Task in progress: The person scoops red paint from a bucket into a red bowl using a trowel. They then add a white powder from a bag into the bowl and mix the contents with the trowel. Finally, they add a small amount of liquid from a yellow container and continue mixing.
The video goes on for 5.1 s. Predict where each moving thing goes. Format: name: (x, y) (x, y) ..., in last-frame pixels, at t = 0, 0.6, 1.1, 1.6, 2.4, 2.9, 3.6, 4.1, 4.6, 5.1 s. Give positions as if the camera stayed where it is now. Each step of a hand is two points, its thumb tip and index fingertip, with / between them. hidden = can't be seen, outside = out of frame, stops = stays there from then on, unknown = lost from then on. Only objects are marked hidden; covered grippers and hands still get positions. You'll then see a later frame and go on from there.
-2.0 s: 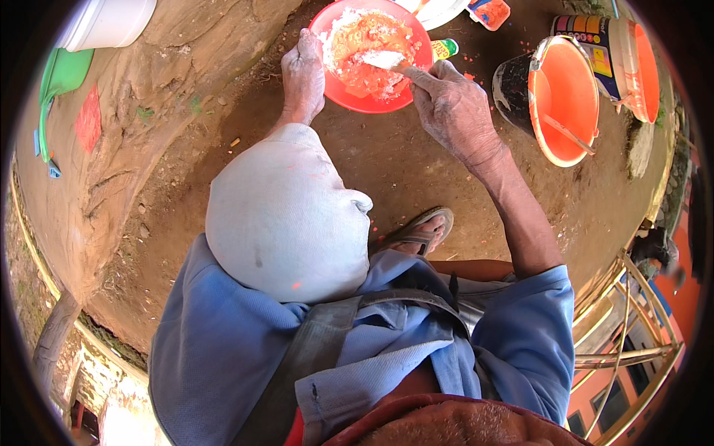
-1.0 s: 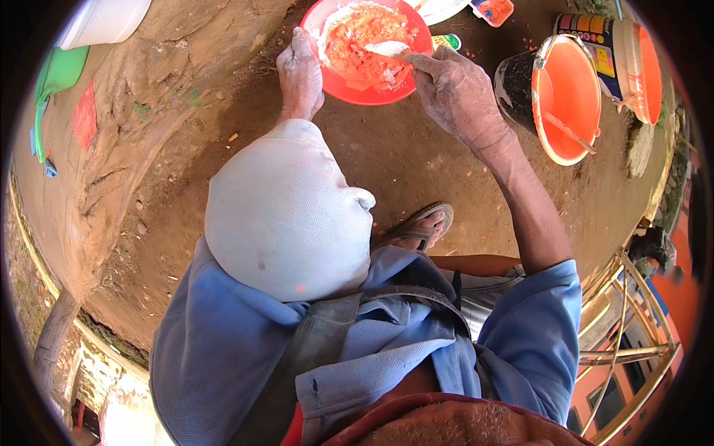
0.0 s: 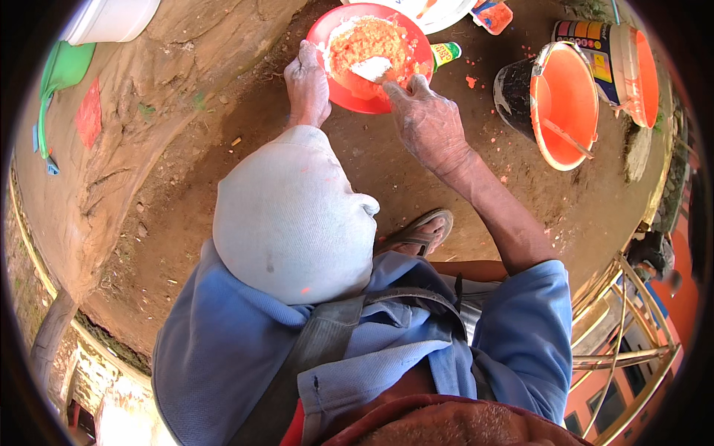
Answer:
red plastic bowl: (369, 58) (361, 53) (358, 55) (351, 53) (363, 56) (365, 57) (358, 52) (355, 50) (349, 47) (346, 46)
small metal trowel: (379, 75) (384, 62) (395, 72) (412, 61) (401, 82) (373, 69) (378, 84) (387, 34) (357, 41) (387, 58)
left hand: (304, 42)/(329, 48) (294, 41)/(315, 39) (290, 36)/(309, 35) (284, 37)/(305, 35) (296, 38)/(316, 42) (296, 41)/(319, 55) (290, 40)/(311, 38) (293, 40)/(321, 47) (291, 42)/(315, 47) (280, 40)/(302, 37)
right hand: (401, 107)/(394, 88) (407, 91)/(396, 73) (436, 97)/(417, 80) (432, 97)/(420, 77) (422, 114)/(409, 92) (398, 108)/(389, 91) (399, 99)/(385, 83) (401, 55)/(394, 45) (371, 70)/(370, 61) (411, 89)/(399, 71)

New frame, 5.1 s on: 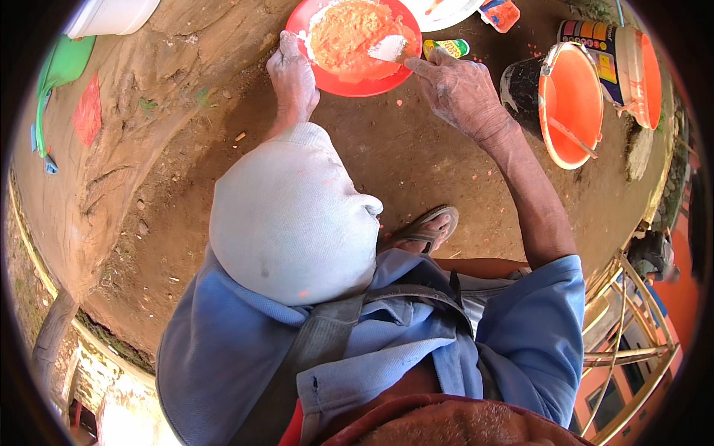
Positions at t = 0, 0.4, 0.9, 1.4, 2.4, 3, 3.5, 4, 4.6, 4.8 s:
small metal trowel: (397, 55) (383, 83) (390, 77) (397, 58) (407, 32) (423, 46) (373, 64) (367, 61) (370, 63) (373, 43)
right hand: (420, 86)/(409, 67) (403, 104)/(396, 87) (406, 94)/(399, 79) (414, 85)/(404, 70) (440, 60)/(427, 39) (436, 72)/(433, 62) (394, 85)/(394, 75) (397, 93)/(388, 76) (400, 93)/(387, 72) (401, 79)/(389, 59)

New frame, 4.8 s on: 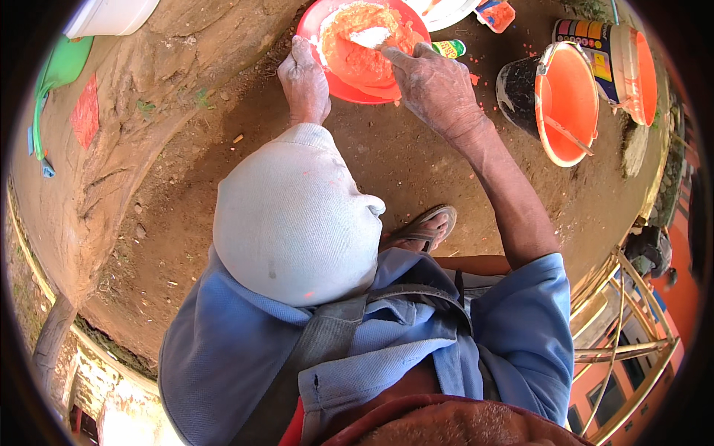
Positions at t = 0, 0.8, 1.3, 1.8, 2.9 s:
small metal trowel: (377, 43) (383, 46) (384, 58) (377, 68) (377, 44)

